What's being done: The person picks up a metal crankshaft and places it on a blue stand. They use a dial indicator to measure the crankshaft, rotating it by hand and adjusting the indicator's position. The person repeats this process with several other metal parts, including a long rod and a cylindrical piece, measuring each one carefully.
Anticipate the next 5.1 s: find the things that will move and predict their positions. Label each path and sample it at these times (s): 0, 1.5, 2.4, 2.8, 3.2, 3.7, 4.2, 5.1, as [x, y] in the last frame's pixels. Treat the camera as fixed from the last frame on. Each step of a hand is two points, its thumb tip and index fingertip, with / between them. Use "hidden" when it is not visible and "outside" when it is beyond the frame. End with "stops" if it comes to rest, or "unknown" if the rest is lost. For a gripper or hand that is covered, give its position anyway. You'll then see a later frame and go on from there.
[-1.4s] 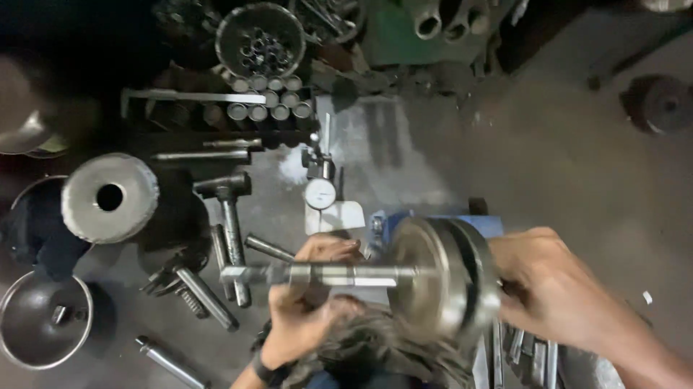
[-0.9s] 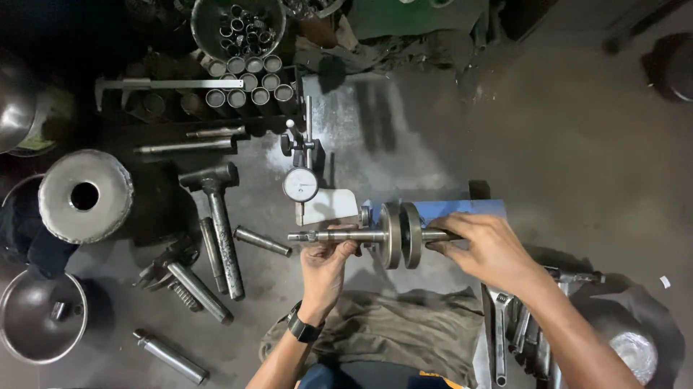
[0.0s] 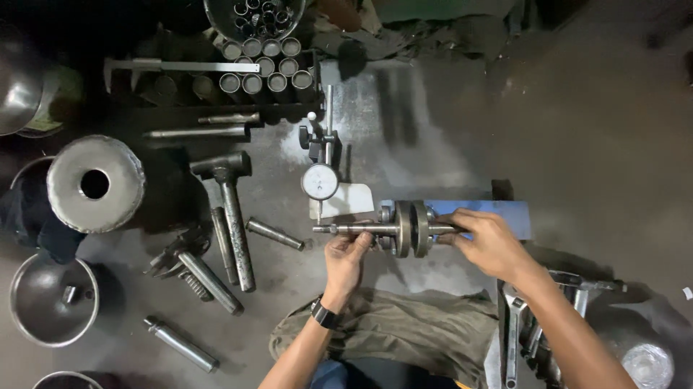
steel crankshaft with connecting rod: [409, 228] [416, 230] [410, 229] [406, 227] [404, 226] [406, 226] [413, 229] [429, 237]
left hand: [367, 236]/[369, 230] [392, 250]/[380, 225] [391, 252]/[376, 223] [388, 249]/[380, 224] [383, 248]/[381, 238] [375, 247]/[371, 227] [312, 169]/[296, 135] [322, 163]/[315, 129]
right hand: [448, 239]/[443, 221] [465, 229]/[462, 235] [459, 232]/[451, 224] [455, 235]/[452, 225] [451, 226]/[449, 235] [454, 223]/[450, 234] [463, 226]/[459, 241] [469, 232]/[474, 249]

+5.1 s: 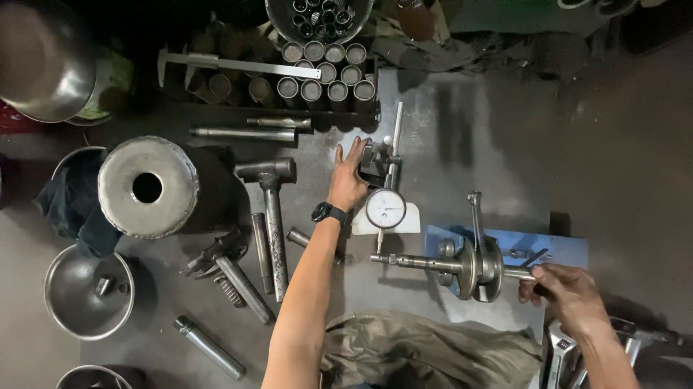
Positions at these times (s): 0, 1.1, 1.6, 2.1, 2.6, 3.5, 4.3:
dial indicator on magnetic base: [386, 196] [384, 195] [384, 195] [383, 195] [383, 196] [380, 194] [366, 187]
left hand: [368, 174]/[366, 138] [369, 175]/[366, 138] [364, 176]/[366, 138] [363, 177]/[366, 138] [366, 176]/[365, 138] [364, 184]/[354, 136] [405, 272]/[405, 265]
right hand: [528, 271]/[531, 290] [545, 267]/[533, 286] [534, 275]/[525, 253] [542, 266]/[523, 260] [540, 269]/[525, 280] [531, 282]/[529, 272] [516, 275]/[505, 263]

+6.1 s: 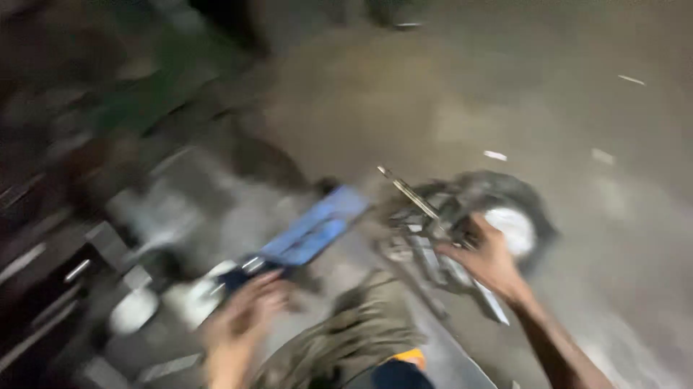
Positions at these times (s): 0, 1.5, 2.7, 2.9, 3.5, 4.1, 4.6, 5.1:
steel crankshaft with connecting rod: [455, 224] [218, 313] [241, 300] [244, 299] [241, 302] [238, 302] [231, 304] [238, 342]
left hand: [253, 302]/[261, 281] [203, 345]/[195, 337] [218, 348]/[193, 330] [221, 346]/[193, 330] [216, 350]/[192, 331] [215, 349]/[195, 331] [215, 351]/[192, 335] [175, 383]/[179, 371]
right hand: [438, 252]/[450, 215] [249, 296]/[236, 278] [287, 258]/[290, 261] [292, 263]/[297, 263] [290, 267]/[290, 264] [285, 271]/[281, 260] [278, 276]/[265, 262] [284, 299]/[281, 290]

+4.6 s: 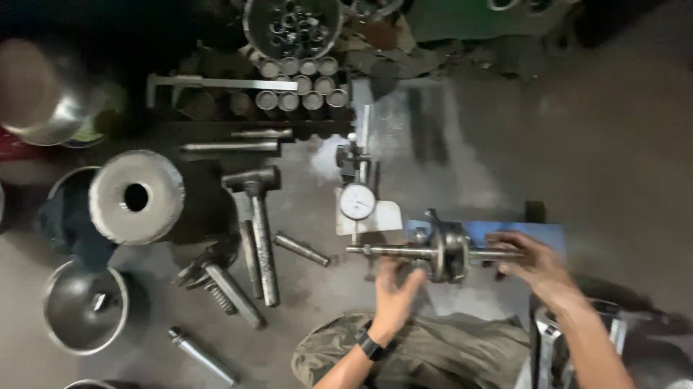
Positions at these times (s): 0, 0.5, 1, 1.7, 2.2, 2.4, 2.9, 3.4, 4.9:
steel crankshaft with connecting rod: [448, 252] [474, 292] [464, 273] [546, 340] [471, 266] [461, 260] [450, 252] [449, 255] [442, 258]
left hand: [424, 275]/[408, 247] [420, 278]/[418, 271] [430, 249]/[453, 232] [447, 227]/[452, 239] [419, 274]/[415, 260] [409, 264]/[410, 260] [403, 256]/[407, 254] [430, 276]/[415, 245] [425, 277]/[410, 247]
right hand: [498, 264]/[492, 243] [535, 297]/[532, 286] outside/[488, 288] [552, 385]/[561, 342] [507, 282]/[510, 260] [490, 273]/[492, 252] [469, 264]/[470, 244] [562, 246]/[553, 243] [520, 261]/[515, 262]

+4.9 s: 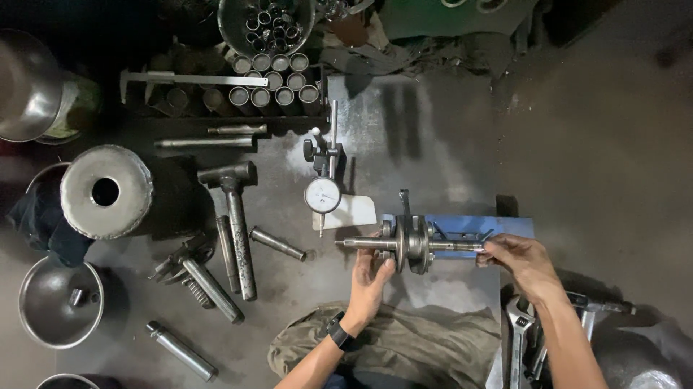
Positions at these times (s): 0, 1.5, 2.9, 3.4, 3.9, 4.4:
steel crankshaft with connecting rod: [412, 244] [411, 243] [422, 254] [429, 264] stops
dial indicator on magnetic base: [323, 183] [323, 183] [351, 186] [372, 190] [376, 195] [377, 196]
left hand: [391, 262]/[380, 234] [391, 261]/[383, 236] [337, 169]/[342, 156] [361, 179]/[353, 140] [360, 187]/[355, 146] [364, 188]/[356, 145]
right hand: [488, 246]/[483, 248] [488, 245]/[482, 242] [521, 242]/[497, 241] [512, 247]/[499, 262] [507, 251]/[504, 272] [507, 252]/[504, 272]

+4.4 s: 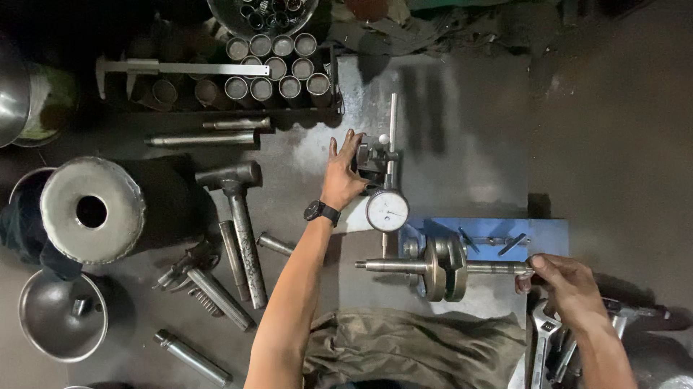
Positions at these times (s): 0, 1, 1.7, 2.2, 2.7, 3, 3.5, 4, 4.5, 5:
steel crankshaft with connecting rod: [445, 268] [442, 266] [440, 266] [439, 266] [438, 266] [436, 265] [435, 261] [432, 259] stops
left hand: [371, 180]/[362, 133] [370, 180]/[361, 133] [371, 177]/[361, 132] [373, 178]/[360, 131] [370, 175]/[360, 131] [371, 194]/[347, 153] [412, 290]/[394, 246] [413, 288]/[396, 249] [412, 288]/[394, 248] [387, 273]/[387, 273]
right hand: [531, 255]/[525, 274] [521, 282]/[520, 262] [525, 274]/[522, 259] [528, 270]/[519, 252] [526, 268]/[519, 264] [523, 272]/[520, 259] [516, 280]/[518, 250] [517, 264]/[510, 262] [519, 267]/[511, 246] [516, 264]/[514, 253]

